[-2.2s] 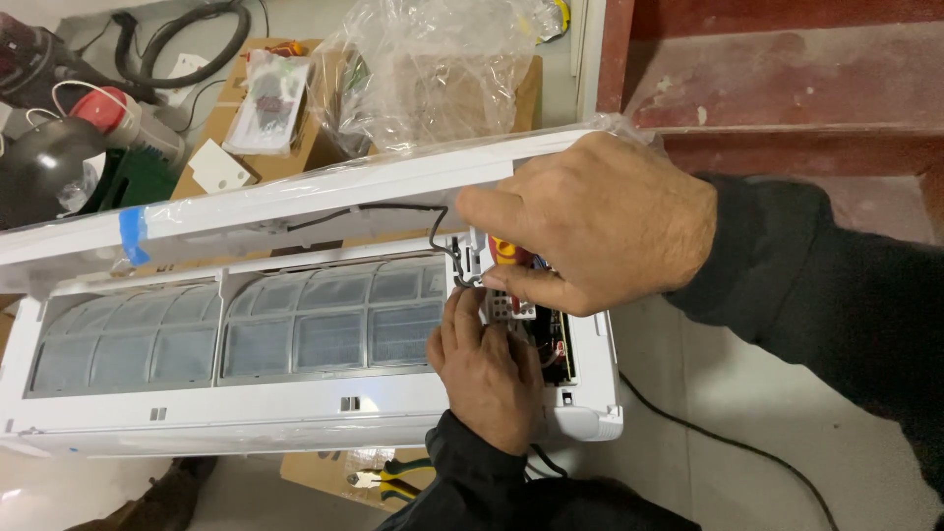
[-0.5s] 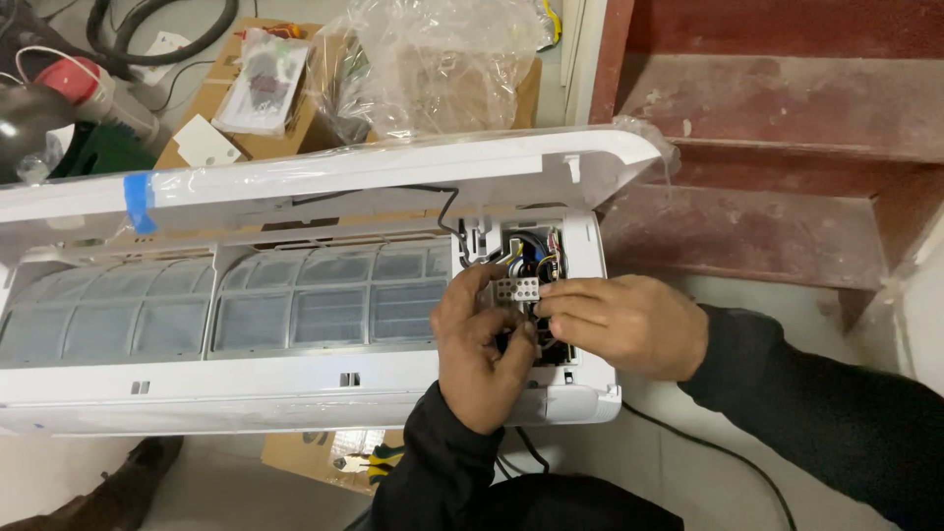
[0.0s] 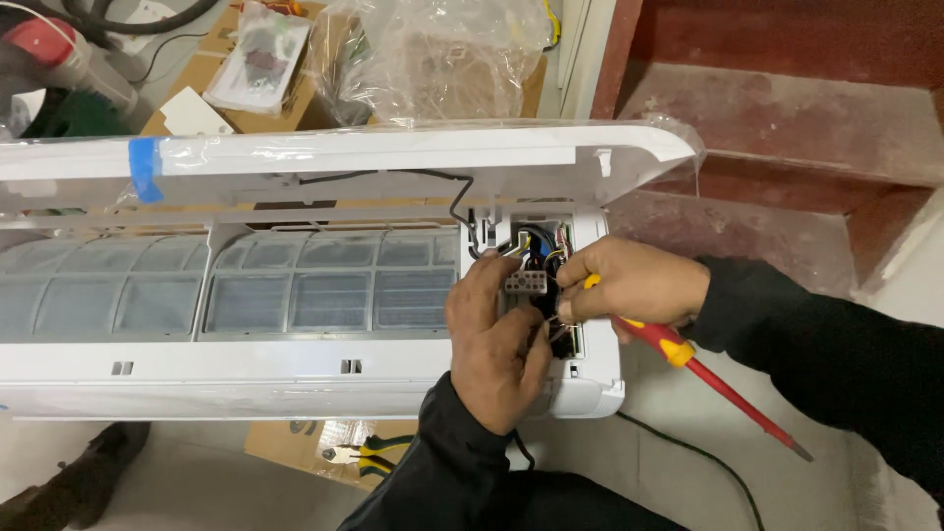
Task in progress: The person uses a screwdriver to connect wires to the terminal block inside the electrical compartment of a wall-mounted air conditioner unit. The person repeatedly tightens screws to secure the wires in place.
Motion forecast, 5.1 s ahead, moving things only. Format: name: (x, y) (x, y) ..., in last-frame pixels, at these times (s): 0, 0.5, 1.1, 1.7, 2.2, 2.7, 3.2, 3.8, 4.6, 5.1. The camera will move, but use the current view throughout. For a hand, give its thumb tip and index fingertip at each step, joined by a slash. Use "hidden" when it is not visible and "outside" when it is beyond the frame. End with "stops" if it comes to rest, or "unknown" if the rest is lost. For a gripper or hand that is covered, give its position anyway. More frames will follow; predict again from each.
red and yellow screwdriver: (686, 358) hidden hidden hidden hidden (657, 335) (664, 346) (666, 359) (717, 359) (726, 331)
left hand: (541, 330)/(535, 315) (535, 330)/(532, 321) (536, 333)/(532, 316) (528, 320)/(517, 311) (523, 314)/(510, 306) stops
right hand: (565, 319)/(568, 320) (576, 332)/(565, 324) (547, 312)/(542, 304) (590, 292)/(577, 265) (606, 315)/(608, 291) (617, 343)/(613, 317) (627, 357)/(617, 327) (628, 370)/(622, 349) (682, 306)/(687, 311) (749, 318)/(855, 294)

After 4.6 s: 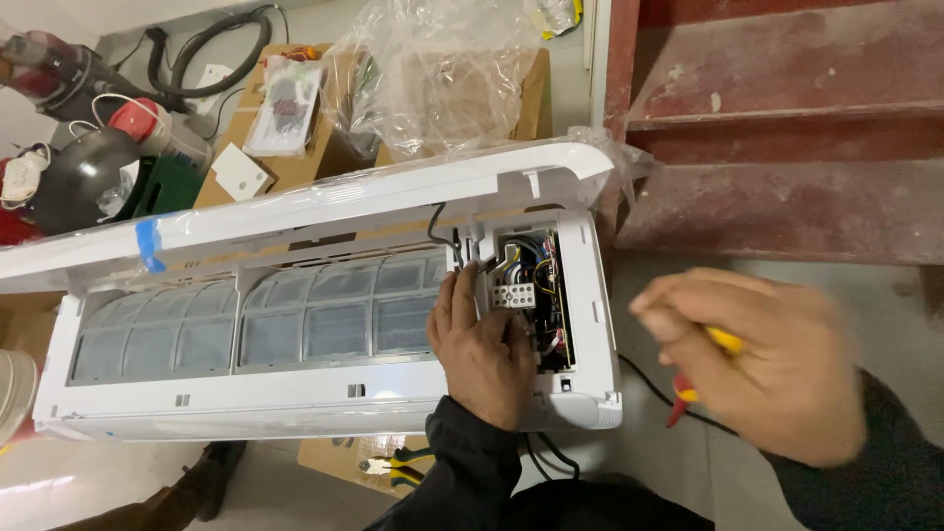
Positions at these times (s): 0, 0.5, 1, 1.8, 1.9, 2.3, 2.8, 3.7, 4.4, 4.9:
red and yellow screwdriver: (699, 369) (698, 341) (681, 362) (616, 351) (616, 351) (610, 357) (606, 357) (602, 353) (686, 333) (635, 333)
right hand: (655, 314)/(669, 316) (736, 321)/(827, 300) (700, 392)/(713, 358) (626, 370)/(645, 343) (628, 369)/(645, 336) (617, 371)/(638, 345) (615, 373)/(637, 349) (607, 368)/(626, 345) (717, 335)/(729, 325) (679, 325)/(672, 321)

